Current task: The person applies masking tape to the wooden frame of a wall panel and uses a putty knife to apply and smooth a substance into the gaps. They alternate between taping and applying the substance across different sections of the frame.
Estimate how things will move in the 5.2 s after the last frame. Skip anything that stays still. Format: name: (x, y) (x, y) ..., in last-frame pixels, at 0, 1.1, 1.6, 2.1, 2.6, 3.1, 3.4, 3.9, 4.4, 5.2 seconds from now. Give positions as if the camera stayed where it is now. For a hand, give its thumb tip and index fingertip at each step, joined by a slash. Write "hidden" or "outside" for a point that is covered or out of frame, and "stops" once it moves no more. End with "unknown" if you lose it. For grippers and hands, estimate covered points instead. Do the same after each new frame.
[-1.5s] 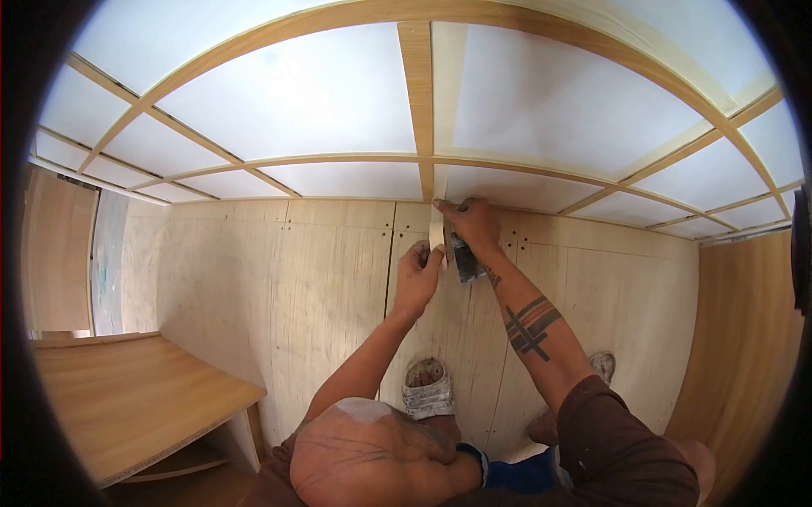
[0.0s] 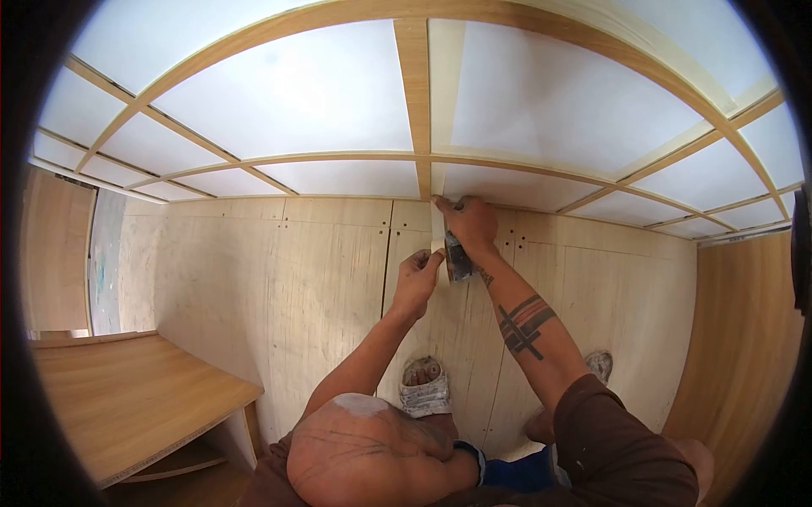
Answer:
flat metal putty knife: (458, 256) (457, 256) (457, 256) (464, 254) (495, 291) (505, 321) (512, 233) (497, 216) (471, 216) (453, 197)
left hand: (442, 248)/(447, 258) (442, 249)/(448, 254) (438, 242)/(445, 250) (436, 242)/(445, 250) (435, 241)/(443, 251) (446, 243)/(450, 246) (453, 240)/(460, 240) (451, 243)/(455, 245) stops
right hand: (437, 199)/(458, 212) (437, 201)/(457, 212) (438, 200)/(458, 210) (439, 187)/(461, 199) (480, 218)/(486, 248) (496, 312)/(495, 297) (507, 226)/(507, 211) (505, 211)/(497, 191) (491, 215)/(484, 200) (451, 201)/(449, 189)

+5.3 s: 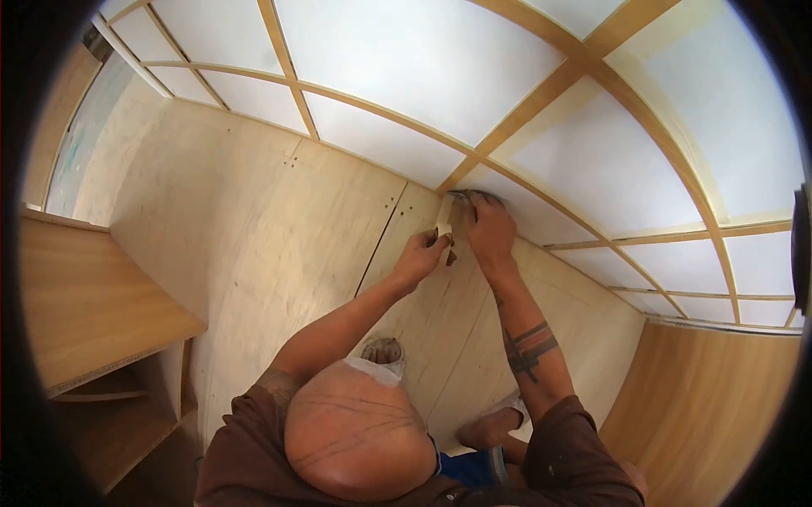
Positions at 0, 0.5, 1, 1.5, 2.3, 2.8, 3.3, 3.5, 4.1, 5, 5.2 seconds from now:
roll of masking tape: (444, 242) (449, 239) (447, 233) (442, 226) (442, 226) (472, 316) (467, 312) (467, 316) (456, 272) (460, 261) (458, 263)
flat metal putty knife: (472, 199) (467, 199) (468, 199) (469, 198) (468, 198) (470, 196) (473, 197) (480, 198) (511, 284) (488, 317) (485, 317)
left hand: (450, 235)/(453, 245) (450, 234)/(454, 243) (453, 229)/(456, 238) (448, 221)/(447, 233) (449, 225)/(449, 234) (478, 300)/(466, 294) (472, 293)/(459, 306) (473, 297)/(461, 311) (454, 288)/(453, 275) (452, 289)/(461, 278) (451, 291)/(460, 279)
right hand: (471, 203)/(472, 191) (469, 204)/(469, 192) (468, 206)/(469, 193) (470, 208)/(468, 196) (472, 210)/(469, 198) (471, 204)/(467, 195) (476, 211)/(471, 200) (493, 209)/(494, 191) (536, 267)/(531, 257) (498, 266)/(500, 260) (499, 266)/(499, 261)

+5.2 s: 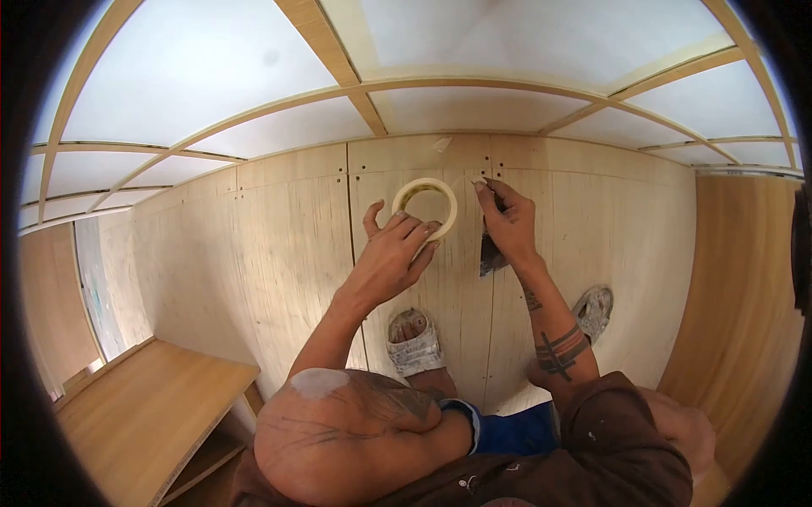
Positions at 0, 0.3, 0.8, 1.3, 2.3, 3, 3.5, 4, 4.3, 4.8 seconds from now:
roll of masking tape: (424, 209) (423, 212) (429, 217) (479, 231) (557, 254) (581, 179) (571, 178) (575, 178) (574, 181) (573, 171)
flat metal putty knife: (491, 252) (496, 251) (498, 248) (521, 245) (638, 324) (601, 267) (590, 261) (594, 262) (594, 265) (590, 257)
left hand: (430, 245)/(435, 226) (433, 245)/(433, 227) (441, 249)/(437, 231) (481, 259)/(477, 241) (508, 261)/(519, 260) (527, 153)/(507, 140) (566, 138)/(570, 117) (568, 128)/(575, 115) (572, 134)/(582, 119) (584, 113)/(569, 116)
right hand: (480, 187)/(481, 179) (486, 188)/(488, 180) (489, 187)/(491, 182) (506, 174)/(510, 169) (559, 288)/(570, 263) (575, 208)/(580, 205) (564, 210)/(573, 206) (569, 211)/(575, 203) (568, 213)/(576, 206) (567, 201)/(573, 200)

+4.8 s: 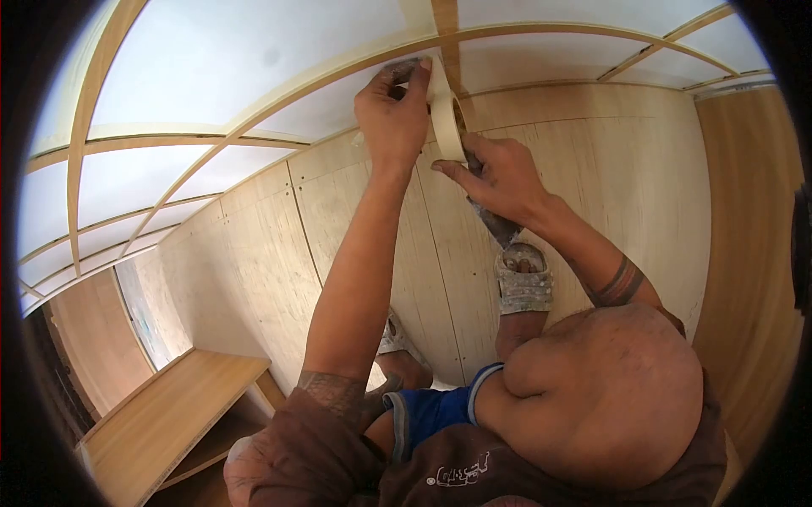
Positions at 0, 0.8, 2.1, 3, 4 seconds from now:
flat metal putty knife: (499, 224) (499, 221) (495, 217) (492, 202) (488, 211)
right hand: (441, 167)/(466, 162) (442, 166)/(464, 155) (437, 161)/(462, 152) (429, 143)/(449, 134) (449, 144)/(457, 140)

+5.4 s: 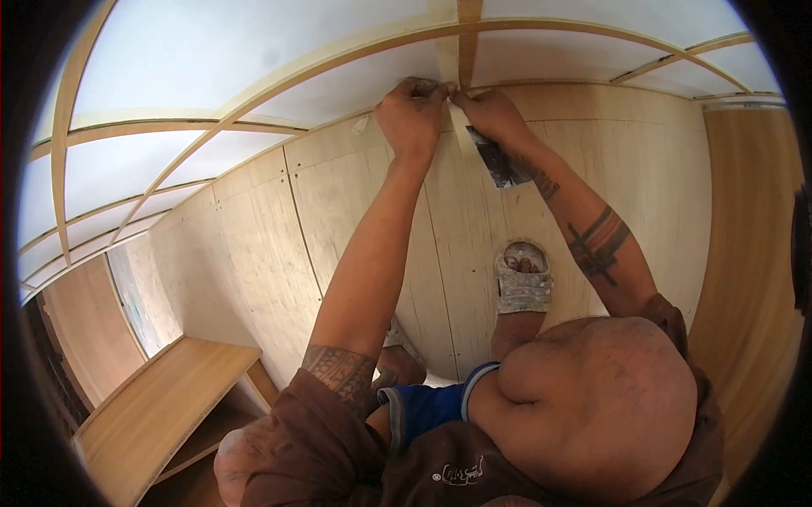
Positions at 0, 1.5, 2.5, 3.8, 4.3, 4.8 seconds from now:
roll of masking tape: (462, 132) (462, 132) (462, 132) (449, 122) (461, 181) (457, 163)
flat metal putty knife: (501, 161) (506, 178) (503, 154) (499, 218) (517, 226) (521, 223)
right hand: (450, 91)/(467, 113) (453, 105)/(473, 133) (450, 89)/(464, 108) (453, 143)/(465, 149) (458, 149)/(484, 189) (459, 138)/(468, 161)

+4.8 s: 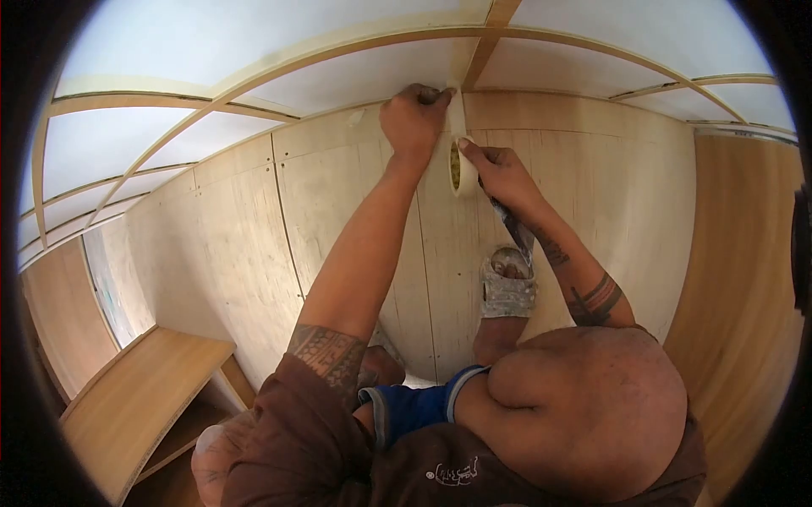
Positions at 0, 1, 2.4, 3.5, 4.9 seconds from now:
roll of masking tape: (463, 167) (460, 154) (458, 154) (475, 133) (483, 146)
flat metal putty knife: (515, 231) (515, 231) (513, 233) (517, 242) (505, 245)
left hand: (450, 91)/(433, 95) (453, 88)/(434, 95) (455, 89)/(439, 93) (470, 153)/(460, 156) (497, 231)/(488, 218)
right hand: (462, 141)/(466, 165) (454, 146)/(463, 167) (452, 153)/(467, 174) (484, 149)/(485, 149) (475, 157)/(482, 169)

